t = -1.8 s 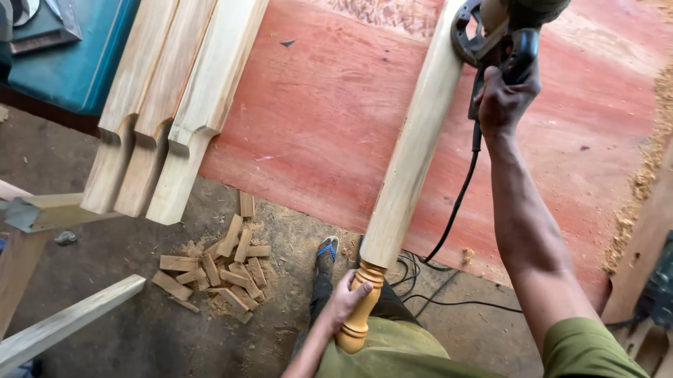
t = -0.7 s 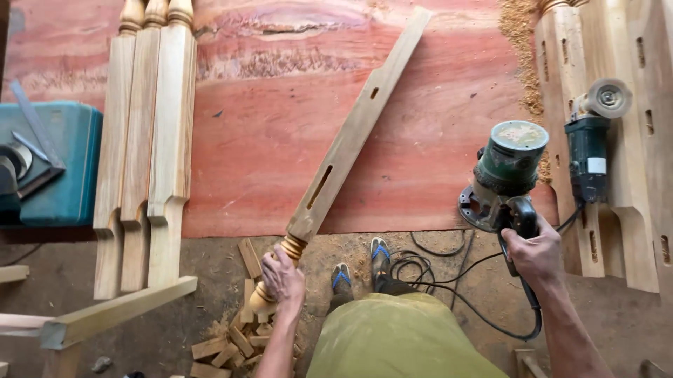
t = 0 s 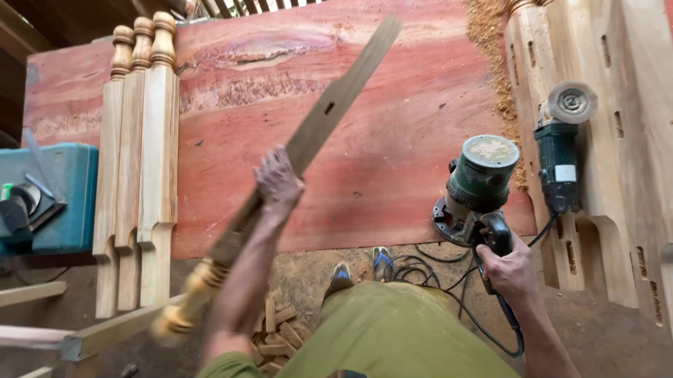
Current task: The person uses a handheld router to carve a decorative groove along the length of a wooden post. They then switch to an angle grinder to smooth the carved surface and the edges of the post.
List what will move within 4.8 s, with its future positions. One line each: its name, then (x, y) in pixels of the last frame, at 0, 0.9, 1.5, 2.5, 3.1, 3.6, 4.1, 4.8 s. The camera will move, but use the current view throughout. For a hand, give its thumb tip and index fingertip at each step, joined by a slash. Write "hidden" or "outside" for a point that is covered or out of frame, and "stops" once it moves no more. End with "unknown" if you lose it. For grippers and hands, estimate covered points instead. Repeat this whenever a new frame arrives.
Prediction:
wooden post with turned end: (289, 168) (325, 138) (323, 121) (322, 115) (319, 118) (320, 117) (323, 124) (319, 147)
green handheld router: (478, 192) (461, 186) (407, 133) (321, 2) (324, 8) (321, 37) (324, 69) (331, 113)
left hand: (299, 178)/(279, 148) (319, 117)/(345, 121) (322, 138)/(309, 127) (318, 136)/(314, 127) (314, 135)/(312, 127) (316, 137)/(310, 128) (313, 141)/(314, 132) (346, 259)/(313, 222)
right hand: (481, 248)/(480, 236) (453, 235)/(459, 230) (388, 188)/(399, 178) (327, 49)/(326, 41) (332, 59)/(330, 55) (327, 71)/(330, 70) (330, 105)/(329, 102) (335, 154)/(336, 150)

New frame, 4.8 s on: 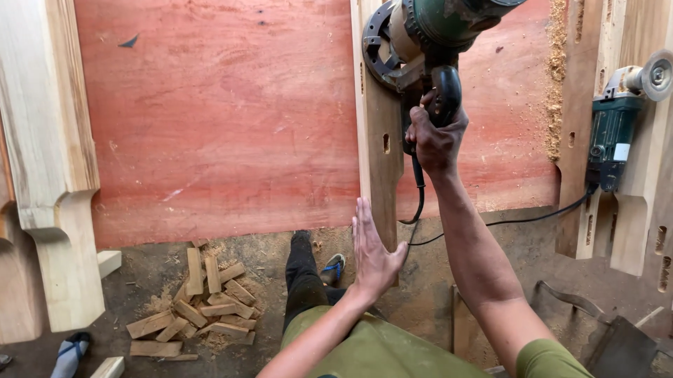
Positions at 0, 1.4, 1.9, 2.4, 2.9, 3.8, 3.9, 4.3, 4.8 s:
wooden post with turned end: (376, 89) (381, 126) (380, 125) (379, 128) (379, 125) (380, 119) (380, 119) (378, 83) (378, 83)
green handheld router: (426, 40) (442, 127) (438, 131) (437, 131) (437, 116) (440, 108) (437, 102) (442, 65) (444, 20)
left hand: (404, 247)/(363, 199) (395, 261)/(361, 210) (395, 261)/(361, 210) (396, 261)/(361, 210) (394, 260)/(361, 210) (394, 259)/(361, 208) (398, 258)/(360, 208) (324, 148)/(288, 130) (284, 82)/(248, 63)
right hand: (415, 106)/(419, 102) (416, 194)/(423, 190) (415, 196)/(422, 193) (411, 196)/(420, 191) (414, 182)/(421, 178) (417, 180)/(424, 178) (418, 175)/(424, 173) (421, 146)/(425, 144) (421, 106)/(423, 105)

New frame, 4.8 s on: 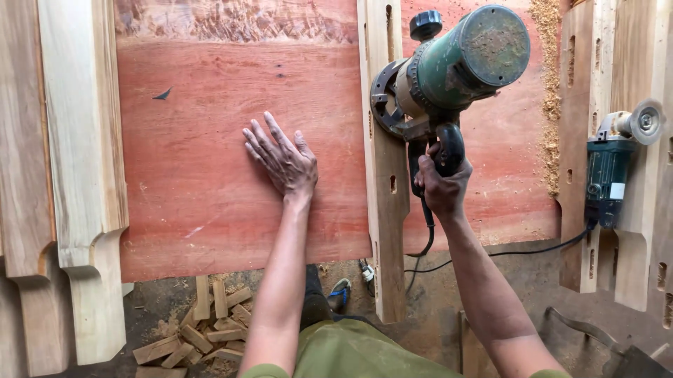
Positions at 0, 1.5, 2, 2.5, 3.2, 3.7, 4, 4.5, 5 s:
wooden post with turned end: (383, 131) (383, 131) (383, 131) (383, 131) (383, 131) (372, 102) (360, 113) (341, 125) (321, 92)
green handheld router: (442, 82) outside outside outside (538, 30) (541, 82) (523, 92) (495, 105) (524, 102)
left hand: (298, 132)/(266, 116) (296, 124)/(272, 107) (297, 124)/(272, 106) (298, 124)/(272, 106) (302, 131)/(277, 111) (424, 236)/(361, 220) (395, 246)/(361, 235) (352, 245)/(335, 222) (326, 270)/(269, 223)
right hand: (423, 154)/(425, 154) (416, 49)/(418, 44) (417, 23)/(419, 16) (418, 1)/outside (536, 99)/(539, 76) (563, 132)/(554, 120) (533, 145)/(532, 133) (490, 164)/(523, 142) (496, 168)/(518, 152)

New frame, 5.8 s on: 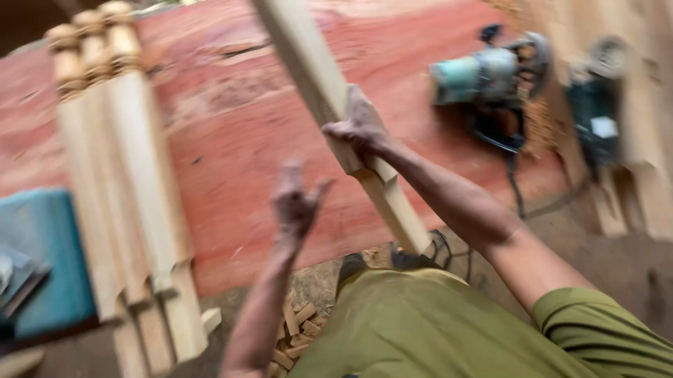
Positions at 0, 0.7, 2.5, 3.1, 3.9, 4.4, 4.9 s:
wooden post with turned end: (321, 84) (341, 228) (379, 204) (369, 219) (369, 219) (364, 216) (378, 224)
teal angle grinder: (596, 110) (596, 110) (619, 142) (505, 241) (477, 240) (424, 281) (390, 291)
left hand: (330, 176)/(303, 155) (322, 235)/(339, 214) (341, 226)/(348, 201) (464, 325)/(484, 314) (352, 253)/(364, 236) (246, 262)/(244, 250) (257, 265)/(246, 259)
right hand: (323, 127)/(343, 93) (492, 160)/(511, 138) (627, 166)/(642, 145) (506, 257)/(484, 244) (458, 258)/(457, 255) (399, 299)/(417, 279) (378, 311)/(390, 283)

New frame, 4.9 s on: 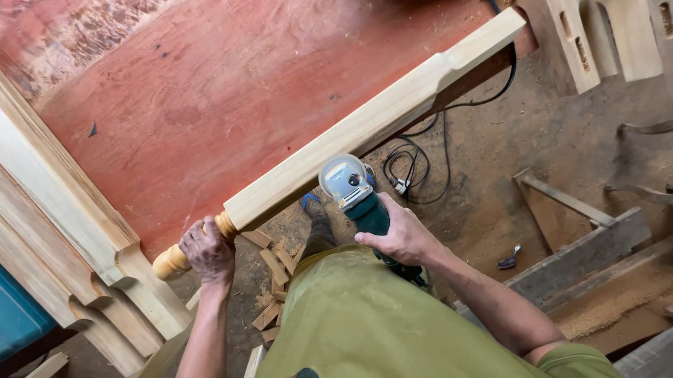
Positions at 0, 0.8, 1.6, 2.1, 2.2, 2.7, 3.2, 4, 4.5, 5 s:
wooden post with turned end: (342, 145) (341, 144) (342, 140) (341, 137) (337, 137) (337, 137) (332, 138) (332, 133) (328, 135) (334, 134)
teal angle grinder: (368, 212) (439, 167) (437, 161) (373, 196) (388, 186) (467, 140) (421, 154) (343, 199) (427, 147) (380, 187)
left hand: (223, 225)/(208, 222) (224, 228)/(208, 221) (226, 230)/(209, 223) (231, 230)/(209, 220) (232, 230)/(208, 220) (232, 234)/(206, 220) (233, 236)/(206, 219) (224, 236)/(201, 216) (227, 236)/(203, 215) (230, 237)/(207, 219)
right hand: (355, 236)/(364, 203) (428, 181)/(429, 158) (421, 175)/(433, 153) (369, 221)/(374, 190) (379, 211)/(385, 182) (448, 151)/(462, 133) (407, 172)/(420, 148) (339, 222)/(344, 192) (413, 168)/(425, 148) (374, 213)/(380, 186)

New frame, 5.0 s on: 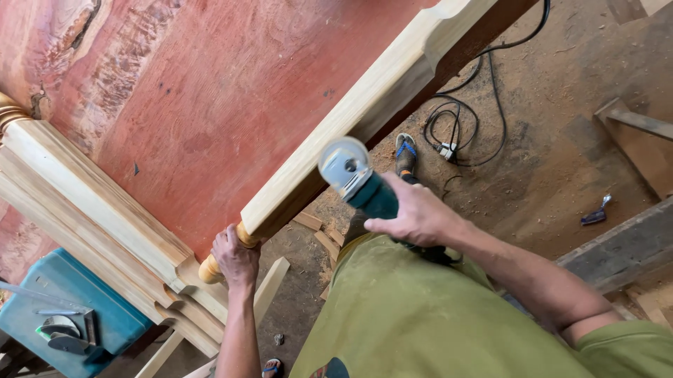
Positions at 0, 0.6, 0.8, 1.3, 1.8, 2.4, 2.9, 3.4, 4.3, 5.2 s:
wooden post with turned end: (342, 126) (335, 136) (338, 134) (335, 128) (332, 131) (335, 123) (334, 127) (334, 137) (356, 127) (330, 148)
teal angle grinder: (371, 194) (426, 149) (466, 120) (398, 173) (418, 150) (370, 178) (452, 108) (417, 137) (296, 251) (284, 279)
left hand: (263, 242)/(238, 231) (266, 240)/(238, 231) (263, 240)/(239, 231) (262, 243)/(237, 230) (263, 242)/(236, 227) (261, 242)/(237, 224) (259, 244)/(237, 224) (259, 242)/(236, 227) (252, 236)/(245, 226) (237, 237)/(235, 232)
right hand: (363, 226)/(375, 190) (412, 177)/(427, 145) (442, 144)/(459, 114) (389, 205)/(400, 170) (404, 180)/(418, 150) (366, 207)/(373, 177) (431, 133)/(449, 107) (401, 163)/(418, 133) (294, 280)/(301, 239) (279, 307)/(289, 267)

